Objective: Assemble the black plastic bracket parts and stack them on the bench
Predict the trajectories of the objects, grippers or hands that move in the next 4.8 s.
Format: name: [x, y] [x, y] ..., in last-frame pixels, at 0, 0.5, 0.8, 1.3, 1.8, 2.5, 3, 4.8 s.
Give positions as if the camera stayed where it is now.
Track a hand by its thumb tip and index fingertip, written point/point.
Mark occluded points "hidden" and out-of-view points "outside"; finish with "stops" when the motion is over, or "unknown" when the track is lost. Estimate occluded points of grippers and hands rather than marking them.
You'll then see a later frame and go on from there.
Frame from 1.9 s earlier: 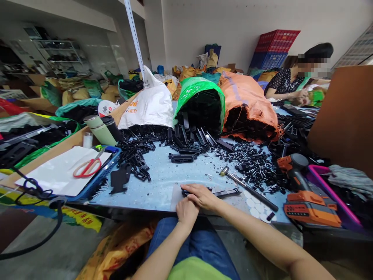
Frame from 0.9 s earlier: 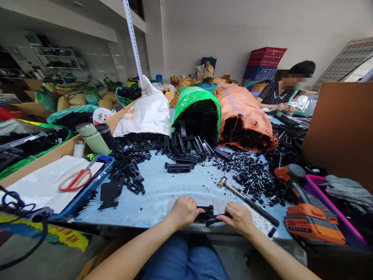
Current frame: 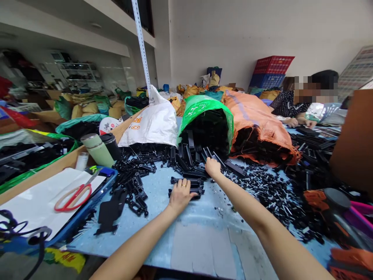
black plastic bracket housing: hidden [211, 171] [218, 229] [243, 249] [222, 250] [225, 230] [220, 230] hidden
short black plastic link: hidden hidden [173, 205] [190, 232] [202, 237] [213, 228] [214, 228] hidden
left hand: [194, 190]/[188, 181] [150, 166]/[151, 164] [164, 210]/[173, 207] [186, 235]/[187, 236] [209, 240]/[209, 225] [213, 236]/[215, 219] [213, 234]/[215, 216] unknown
right hand: [205, 162]/[207, 161] [213, 178]/[214, 172] [222, 237]/[217, 220] [250, 260]/[246, 239] [222, 227]/[210, 214] [221, 235]/[215, 211] [218, 237]/[214, 212] [285, 191]/[300, 176]

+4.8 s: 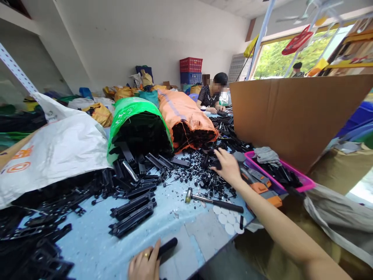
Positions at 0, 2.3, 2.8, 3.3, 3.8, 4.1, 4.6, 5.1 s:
orange and black cordless drill: [251, 177] hidden hidden [191, 203] stops
right hand: [213, 167]/[218, 152] [233, 137]/[244, 141] unknown

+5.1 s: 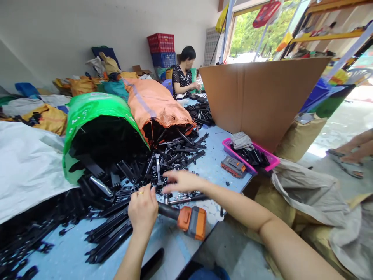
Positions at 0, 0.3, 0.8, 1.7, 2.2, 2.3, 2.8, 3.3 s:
orange and black cordless drill: [169, 212] [171, 205] [235, 167] [220, 163] stops
small black-handled mallet: [186, 200] [186, 200] [186, 200] [192, 204] [187, 193] [181, 188] [176, 179] [219, 191]
black plastic bracket housing: [152, 264] [152, 264] [152, 264] [150, 263] [152, 261] [153, 260] [155, 253] [156, 252]
left hand: [155, 190]/[152, 184] [145, 207]/[137, 192] [132, 274]/[133, 251] [145, 279]/[149, 262] [144, 277]/[149, 261] [145, 277]/[149, 260] [147, 271]/[152, 253] [150, 268]/[154, 252]
right hand: [170, 185]/[170, 172] [158, 213]/[160, 202] [222, 163]/[222, 157] [182, 208]/[185, 204] [183, 197]/[183, 195] [175, 192]/[175, 190] [171, 179]/[173, 178] [185, 204]/[182, 196]

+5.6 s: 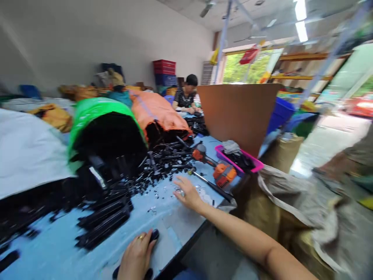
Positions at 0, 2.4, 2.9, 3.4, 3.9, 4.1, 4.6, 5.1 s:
black plastic bracket housing: [149, 241] [118, 271] [136, 251] [135, 256] [133, 259] [135, 262] [140, 256] [150, 244]
short black plastic link: hidden outside [144, 275] [143, 279] hidden hidden hidden [147, 265]
flat black plastic bracket arm: hidden [137, 172] [143, 162] [164, 243] [160, 243] [159, 245] [167, 239] [174, 230]
flat black plastic bracket arm: hidden [177, 184] [186, 172] stops
left hand: [153, 241]/[152, 231] [163, 232]/[167, 217] [153, 241]/[153, 230] [152, 243]/[155, 231] [164, 255]/[153, 235] [164, 258]/[153, 242] [166, 246]/[158, 228] [144, 191]/[144, 190]
right hand: [174, 192]/[173, 182] [177, 183]/[176, 177] [148, 165]/[152, 159] [175, 235]/[176, 228] [168, 242]/[170, 235] [168, 241]/[167, 235] [172, 240]/[174, 231] [152, 185]/[151, 182]

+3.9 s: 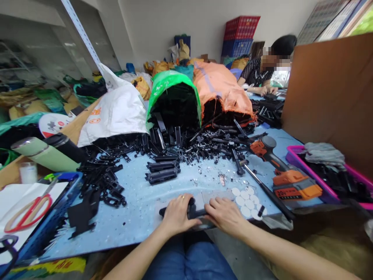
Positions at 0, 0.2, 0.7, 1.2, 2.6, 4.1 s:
black plastic bracket housing: [177, 208] [178, 211] [181, 209] [189, 205] [187, 206] [164, 191]
flat black plastic bracket arm: [201, 212] [199, 213] [205, 212] [212, 208] [200, 209] hidden
left hand: [201, 223]/[194, 201] [201, 225]/[194, 207] [204, 217]/[199, 199] [193, 163]/[192, 162] [184, 208]/[181, 199] [178, 195]/[169, 176]
right hand: [206, 216]/[208, 211] [206, 215]/[207, 210] [210, 216]/[213, 210] [200, 161]/[200, 158] [203, 204]/[199, 205] [193, 161]/[190, 159]

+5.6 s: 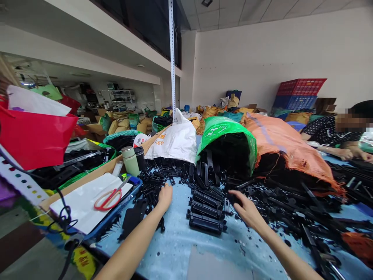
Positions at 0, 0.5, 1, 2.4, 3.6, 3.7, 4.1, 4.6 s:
black plastic bracket housing: [234, 200] [238, 225] [243, 254] [249, 264] [241, 272] outside [233, 273] [227, 279]
short black plastic link: hidden hidden hidden [221, 262] [228, 261] [218, 269] outside hidden
flat black plastic bracket arm: [315, 253] [315, 253] [315, 253] [315, 253] [315, 253] [315, 253] [315, 240] outside
left hand: [168, 190]/[170, 189] [179, 176]/[179, 163] [191, 166]/[188, 163] [214, 272]/[224, 262] [227, 265]/[229, 250] [220, 270]/[219, 248] [224, 268]/[232, 259] outside

